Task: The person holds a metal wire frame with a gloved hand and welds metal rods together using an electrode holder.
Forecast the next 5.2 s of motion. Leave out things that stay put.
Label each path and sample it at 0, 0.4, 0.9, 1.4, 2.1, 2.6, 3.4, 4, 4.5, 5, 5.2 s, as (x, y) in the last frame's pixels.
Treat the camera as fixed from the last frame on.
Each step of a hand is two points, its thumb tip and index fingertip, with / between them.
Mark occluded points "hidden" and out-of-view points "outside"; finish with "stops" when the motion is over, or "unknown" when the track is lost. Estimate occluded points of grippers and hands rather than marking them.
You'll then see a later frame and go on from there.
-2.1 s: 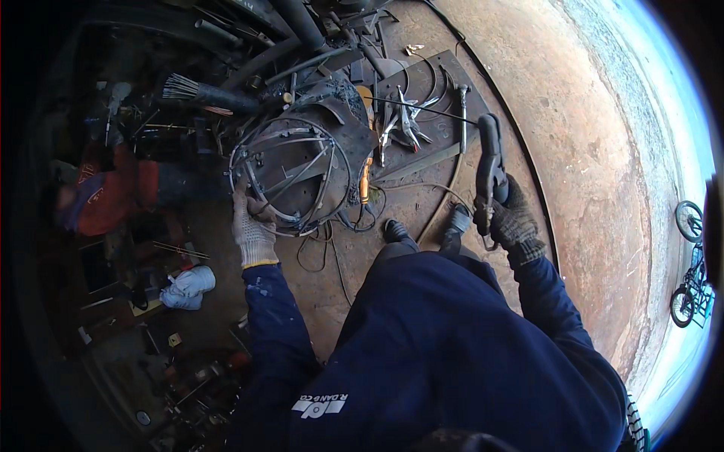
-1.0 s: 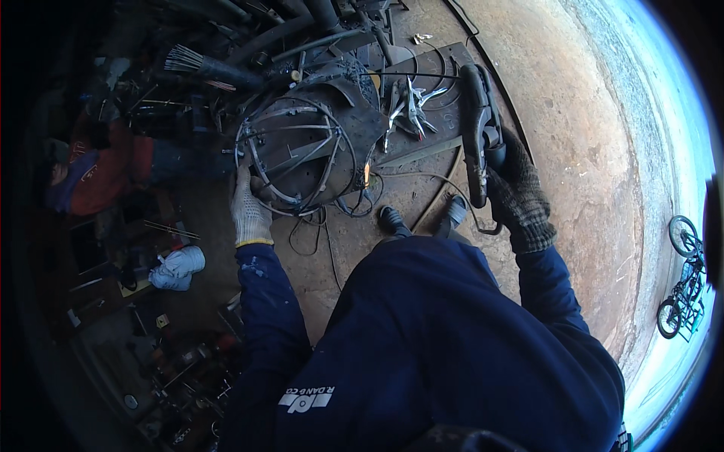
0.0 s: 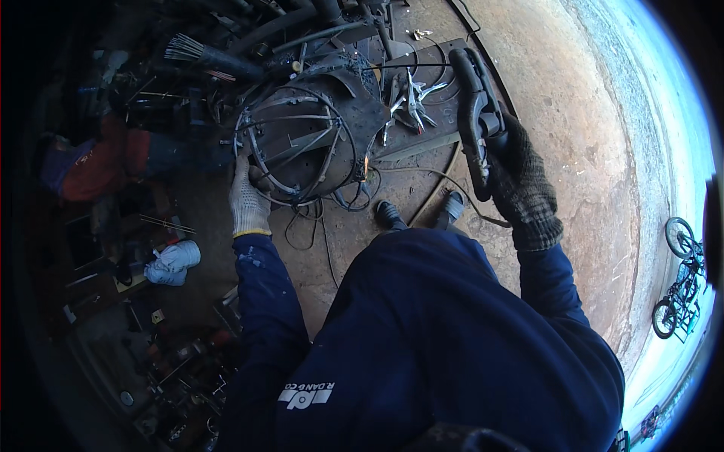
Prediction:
dome-shaped metal wire frame: (294, 144) (294, 142) (295, 142) (294, 143) (294, 142) (293, 141) (294, 139) (295, 141) (298, 138) (302, 149) (310, 144)
welding electrode holder with rod: (477, 121) (509, 116) (484, 116) (472, 112) (482, 111) (483, 112) (488, 108) (485, 106) (535, 165) (551, 192) (553, 192)
left hand: (240, 156)/(246, 149) (240, 153)/(248, 147) (239, 154)/(246, 148) (240, 154)/(246, 150) (241, 155)/(246, 148) (241, 154)/(247, 149) (243, 151)/(250, 147) (243, 150)/(251, 155) (247, 142)/(250, 141) (250, 127)/(251, 128) (263, 116)/(265, 121)
right hand: (479, 146)/(492, 114) (493, 141)/(507, 121) (479, 142)/(494, 112) (471, 137)/(487, 108) (476, 136)/(493, 108) (479, 136)/(491, 112) (480, 129)/(495, 107) (488, 136)/(497, 112) (513, 191)/(527, 160) (527, 211)/(534, 182) (532, 210)/(536, 183)

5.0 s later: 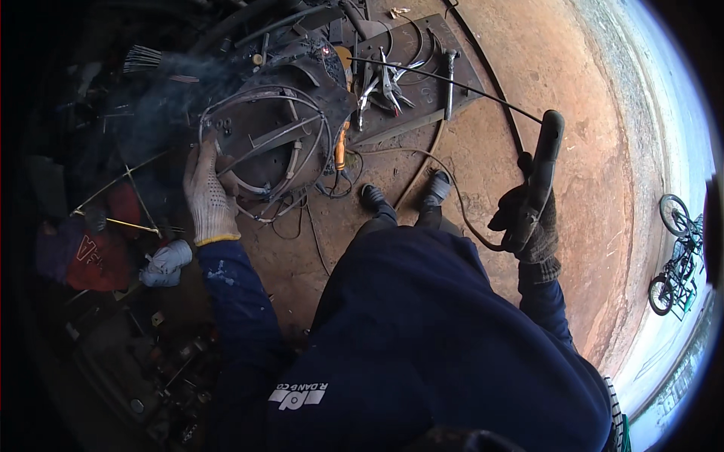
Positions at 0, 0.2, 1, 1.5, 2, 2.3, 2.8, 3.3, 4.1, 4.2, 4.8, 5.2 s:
dome-shaped metal wire frame: (266, 150) (274, 144) (284, 134) stops
welding electrode holder with rod: (541, 181) (543, 180) (536, 210) (526, 210) stops
left hand: (208, 135)/(212, 134) (220, 122)/(226, 125) (240, 121)/(223, 116) stops
right hand: (514, 203)/(522, 168) (519, 201)/(524, 169) (509, 230)/(518, 195) (502, 234)/(510, 197) (500, 235)/(507, 195) (498, 231)/(507, 195) (499, 234)/(507, 194) (499, 234)/(507, 194) (503, 226)/(507, 194) (501, 226)/(507, 196) (502, 232)/(508, 194) (500, 236)/(507, 194)

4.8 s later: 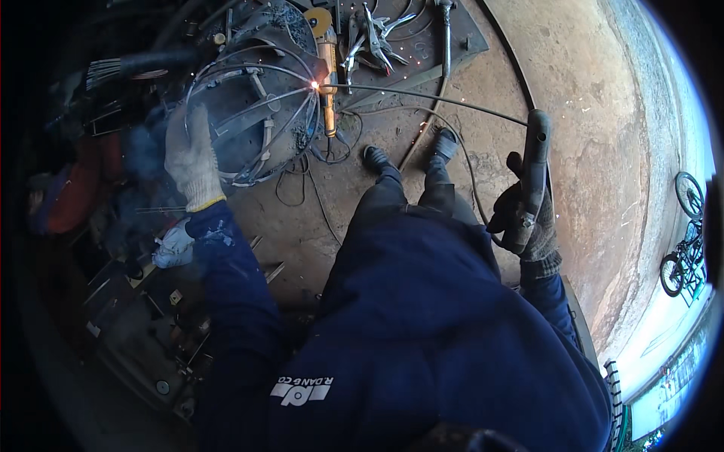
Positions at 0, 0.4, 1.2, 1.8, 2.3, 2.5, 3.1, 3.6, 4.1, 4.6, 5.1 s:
right hand: (505, 209)/(514, 163) (502, 215)/(512, 163) (503, 199)/(511, 165) (503, 208)/(507, 166) (502, 211)/(506, 165) (502, 210)/(506, 165) (507, 196)/(511, 161) (509, 199)/(515, 161) (504, 203)/(509, 164) (504, 204)/(508, 162) (505, 194)/(509, 163)

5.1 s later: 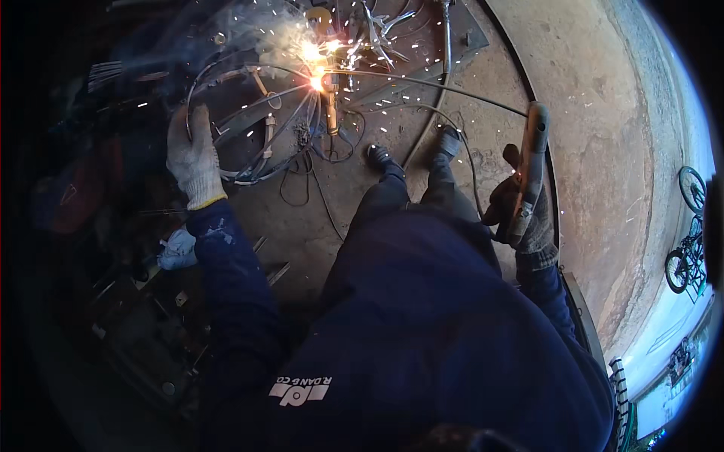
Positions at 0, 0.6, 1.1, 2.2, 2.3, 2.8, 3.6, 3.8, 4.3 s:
left hand: (203, 104)/(191, 104) (203, 104)/(189, 101) (195, 114)/(195, 108) (192, 120)/(191, 115) (191, 122)/(192, 116) (195, 117)/(193, 114) (193, 121)/(193, 117) (192, 119)/(191, 116) (193, 114)/(198, 113)

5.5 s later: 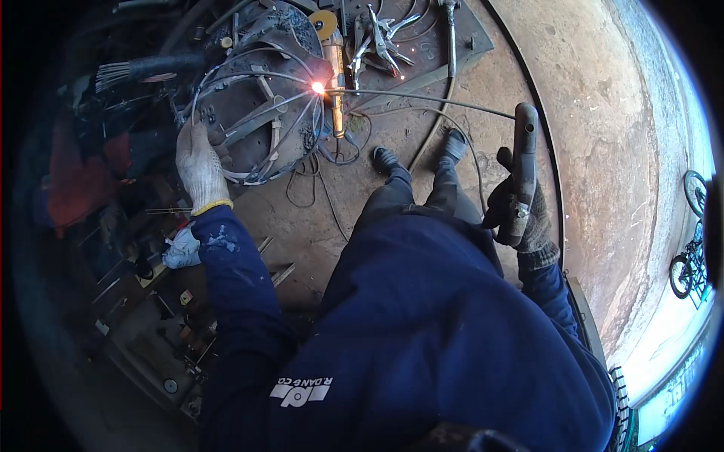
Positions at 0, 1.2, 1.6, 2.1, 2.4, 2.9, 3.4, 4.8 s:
dome-shaped metal wire frame: (255, 112) (257, 110) (259, 112) (218, 122) (213, 125) (224, 114) (229, 150) (240, 156)
welding electrode holder with rod: (523, 174) (524, 172) (531, 166) (542, 159) (555, 155) (553, 183) (588, 112) (558, 145)
left hand: (199, 124)/(199, 120) (199, 121)/(202, 118) (199, 118)/(202, 113) (170, 157)/(176, 140) (168, 167)/(172, 149) (176, 151)/(184, 136) (197, 196)/(190, 170) (209, 209)/(207, 194)
right hand: (501, 202)/(504, 158) (506, 194)/(504, 160) (506, 190)/(509, 154) (515, 176)/(520, 145) (517, 175)/(525, 135) (514, 193)/(527, 159) (563, 133)/(562, 96) (532, 174)/(529, 128)

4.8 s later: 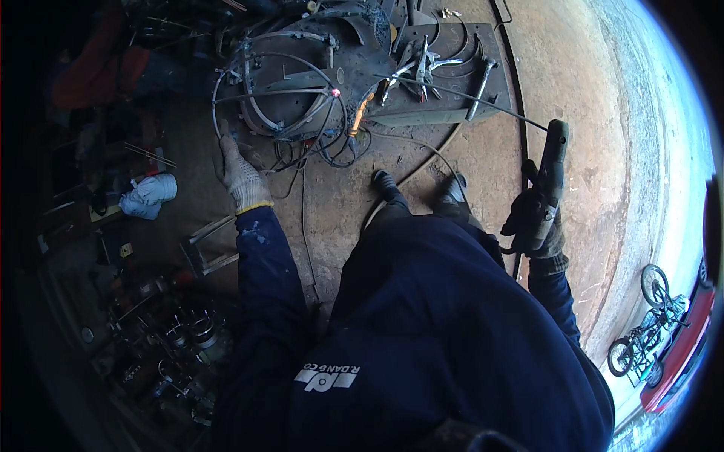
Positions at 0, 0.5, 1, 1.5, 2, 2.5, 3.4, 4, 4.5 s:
welding electrode holder with rod: (550, 185) (543, 183) (538, 179) (535, 180) (536, 177) (543, 178) (542, 177) (552, 165) (562, 157)
left hand: (225, 136)/(226, 124) (236, 128)/(238, 120) (237, 129)/(239, 121) (238, 130)/(241, 122) (238, 131)/(241, 122) (242, 128)/(242, 122) (242, 127)/(241, 118) (239, 132)/(239, 121) (226, 130)/(235, 116)
right hand: (526, 200)/(529, 170) (520, 190)/(519, 169) (518, 199)/(511, 189) (515, 198)/(512, 171) (516, 199)/(511, 176) (519, 192)/(521, 165) (516, 192)/(520, 165) (526, 182)/(527, 155) (534, 172)/(542, 143)

